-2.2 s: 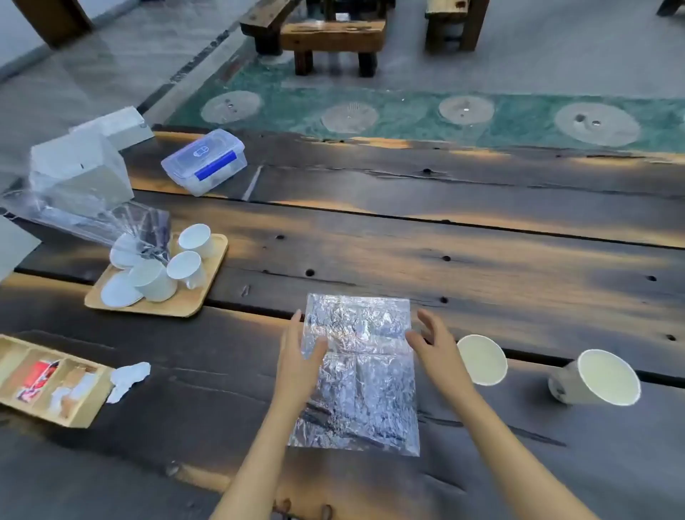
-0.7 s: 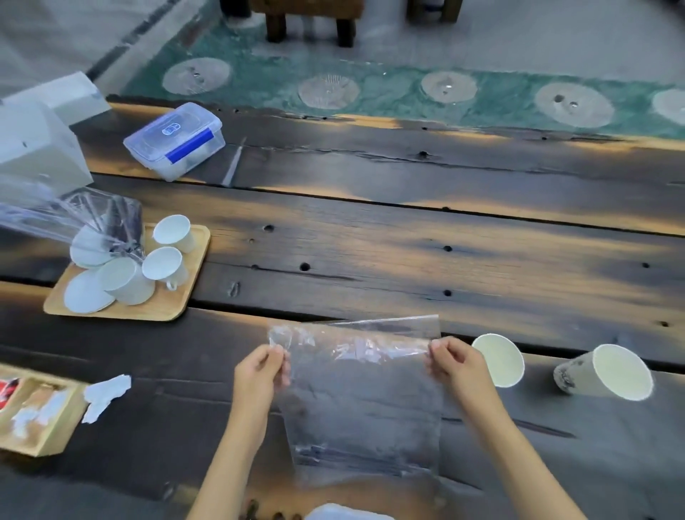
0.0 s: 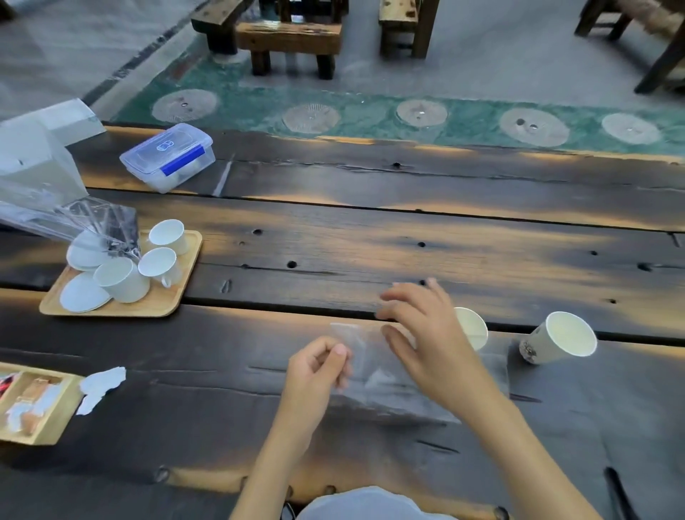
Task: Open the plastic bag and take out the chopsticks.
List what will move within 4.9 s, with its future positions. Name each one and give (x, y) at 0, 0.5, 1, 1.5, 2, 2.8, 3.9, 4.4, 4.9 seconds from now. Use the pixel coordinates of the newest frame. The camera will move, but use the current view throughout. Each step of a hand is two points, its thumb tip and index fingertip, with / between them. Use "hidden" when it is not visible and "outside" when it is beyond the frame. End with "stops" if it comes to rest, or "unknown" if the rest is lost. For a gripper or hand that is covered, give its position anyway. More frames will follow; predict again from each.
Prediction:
clear plastic bag: (401, 384) (426, 402) (421, 408) (410, 404) (398, 381) (383, 375) (397, 298) (416, 310) (394, 315)
bunch of bare black chopsticks: (380, 413) (393, 427) (393, 430) (389, 434) (392, 427) (379, 413) (403, 363) (320, 331) (306, 327)
bunch of plastic-wrapped chopsticks: (380, 413) (393, 427) (393, 430) (389, 434) (392, 427) (379, 413) (403, 363) (320, 331) (308, 328)
left hand: (344, 345)/(350, 367) (351, 340)/(360, 358) (353, 348)/(366, 360) (353, 331)/(352, 341) (340, 330)/(331, 298) (370, 325)/(371, 332) (339, 349)/(329, 354) (331, 335)/(331, 324) (308, 327)/(313, 321)
right hand: (388, 325)/(380, 316) (359, 338)/(366, 327) (365, 337)/(365, 349) (381, 341)/(397, 346) (462, 377)/(465, 376) (456, 355)/(461, 365) (446, 282)/(460, 294) (578, 285)/(583, 264) (533, 283)/(509, 271)

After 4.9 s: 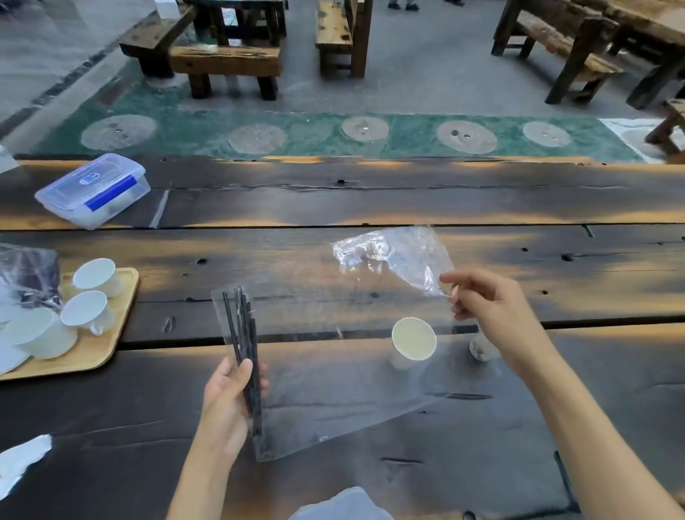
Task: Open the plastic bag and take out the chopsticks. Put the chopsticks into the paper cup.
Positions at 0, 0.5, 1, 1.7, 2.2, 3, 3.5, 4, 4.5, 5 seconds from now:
clear plastic bag: (337, 338) (337, 352) (352, 361) (388, 371) (414, 387) (418, 426) (409, 426) (412, 400) (319, 402) (257, 391)
bunch of bare black chopsticks: (249, 362) (255, 368) (257, 372) (271, 369) (297, 366) (333, 388) (354, 393) (370, 387) (394, 347) (409, 334)
bunch of plastic-wrapped chopsticks: (252, 362) (257, 368) (259, 372) (271, 369) (298, 365) (332, 388) (354, 393) (371, 388) (393, 352) (409, 340)
left hand: (252, 362)/(258, 354) (261, 364)/(263, 355) (263, 369)/(268, 361) (274, 362)/(280, 353) (304, 365)/(310, 353) (325, 369)/(324, 374) (311, 343)/(319, 345) (294, 329)/(302, 336) (229, 387)/(233, 384) (187, 452)/(190, 449)
right hand: (462, 291)/(439, 282) (442, 310)/(443, 310) (449, 321)/(458, 325) (456, 329)/(422, 335) (366, 375)/(349, 345) (324, 367)/(319, 366) (328, 364)/(326, 372) (347, 355)/(347, 372) (383, 308)/(386, 322) (395, 297)/(404, 310)

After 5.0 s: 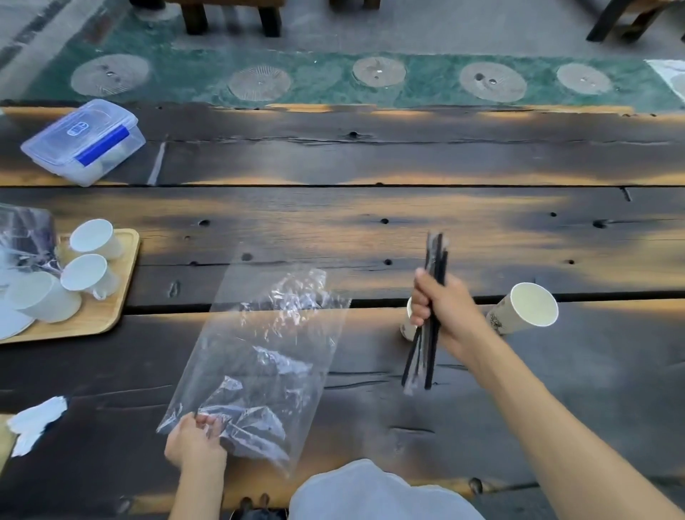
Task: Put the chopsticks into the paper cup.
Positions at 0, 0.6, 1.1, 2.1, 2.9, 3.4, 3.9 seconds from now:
clear plastic bag: (265, 359) (275, 353) (269, 345) stops
bunch of bare black chopsticks: (429, 313) (383, 370) (370, 377) (377, 378) (339, 360) (346, 357) (331, 361)
bunch of plastic-wrapped chopsticks: (427, 317) (381, 372) (365, 373) stops
left hand: (198, 418)/(201, 416) (205, 423)/(199, 422) (337, 371)/(339, 364) (342, 359)/(341, 362) (343, 351)/(353, 360) (348, 356)/(353, 366) (332, 353)/(343, 358)
right hand: (414, 272)/(425, 286) (374, 354)/(373, 350) (381, 354)/(376, 347) (386, 369)/(388, 375) (377, 365)/(384, 368) (364, 356)/(360, 358) (371, 358)/(378, 363)

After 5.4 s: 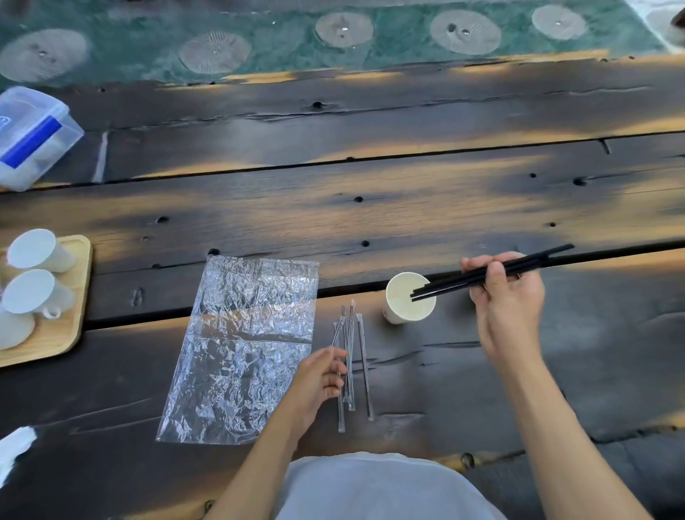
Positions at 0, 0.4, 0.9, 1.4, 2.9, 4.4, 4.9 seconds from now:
bunch of bare black chopsticks: (492, 272) (420, 289) (426, 296) stops
bunch of plastic-wrapped chopsticks: (352, 362) (352, 362) (352, 362) (344, 362) (427, 343) (526, 267) (526, 267)
left hand: (334, 350)/(349, 358) (330, 352)/(343, 357) (315, 351)/(321, 341) (340, 361)/(354, 354) (409, 359)/(413, 377) (376, 370)/(373, 335) (281, 410)/(269, 387)
right hand: (489, 265)/(494, 262) (424, 274)/(420, 269) (466, 327)/(461, 316) (351, 363)/(340, 365) (423, 351)/(420, 343) (601, 277)/(587, 270) (397, 382)/(391, 385)

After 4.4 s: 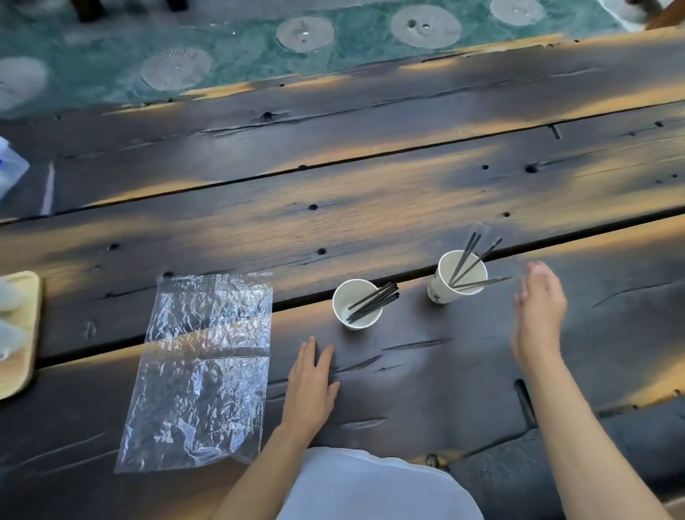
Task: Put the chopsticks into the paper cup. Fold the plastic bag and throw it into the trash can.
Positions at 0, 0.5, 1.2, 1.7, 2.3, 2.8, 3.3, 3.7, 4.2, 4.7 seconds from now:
clear plastic bag: (201, 367) (213, 371) (233, 376) (248, 370) (253, 371) (260, 370) (241, 377) (246, 393) (251, 392) (257, 391)
left hand: (333, 380)/(329, 345) (240, 430)/(228, 408) (212, 463)/(200, 449) (234, 448)/(238, 445) (199, 376)/(202, 368) (180, 331)/(163, 319) (132, 344)/(142, 342) (175, 435)/(166, 412) (189, 439)/(198, 428) (202, 438)/(213, 436)
right hand: (533, 268)/(523, 261) (351, 391)/(345, 394) (321, 426)/(315, 431) (300, 421)/(300, 431) (296, 330)/(293, 333) (289, 294)/(296, 294) (297, 293)/(285, 304) (314, 358)/(306, 365) (300, 395)/(288, 398) (322, 404)/(309, 407)

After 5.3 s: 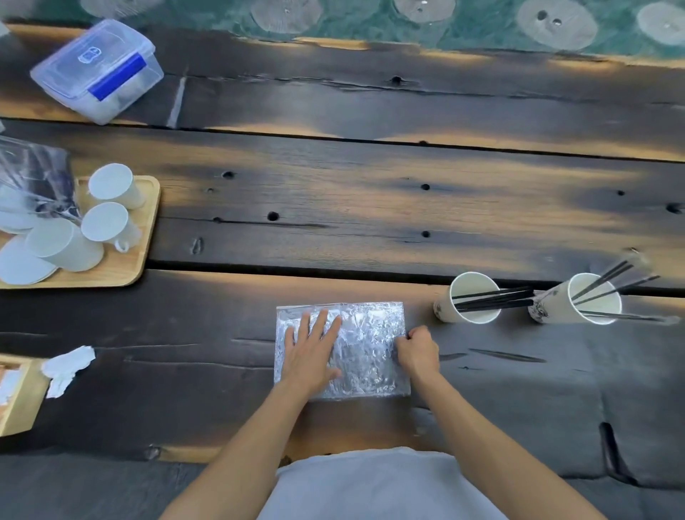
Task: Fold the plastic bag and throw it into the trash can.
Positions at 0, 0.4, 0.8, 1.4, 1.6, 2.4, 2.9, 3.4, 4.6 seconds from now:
clear plastic bag: (342, 351) (344, 350) (353, 345) (336, 353) (342, 358) (356, 365) (359, 369) (347, 359) (320, 494)
left hand: (340, 368)/(338, 314) (344, 368)/(333, 313) (377, 360)/(354, 314) (289, 334)/(295, 321) (319, 330)/(329, 323) (322, 335)/(314, 347) (321, 335)/(327, 324) (311, 335)/(311, 334) outside
right hand: (402, 343)/(406, 344) (400, 344)/(402, 346) (372, 318)/(368, 310) (325, 368)/(324, 346) (335, 364)/(328, 348) (397, 346)/(388, 339) (395, 342)/(394, 334) (388, 349)/(399, 349) (363, 457)/(372, 466)

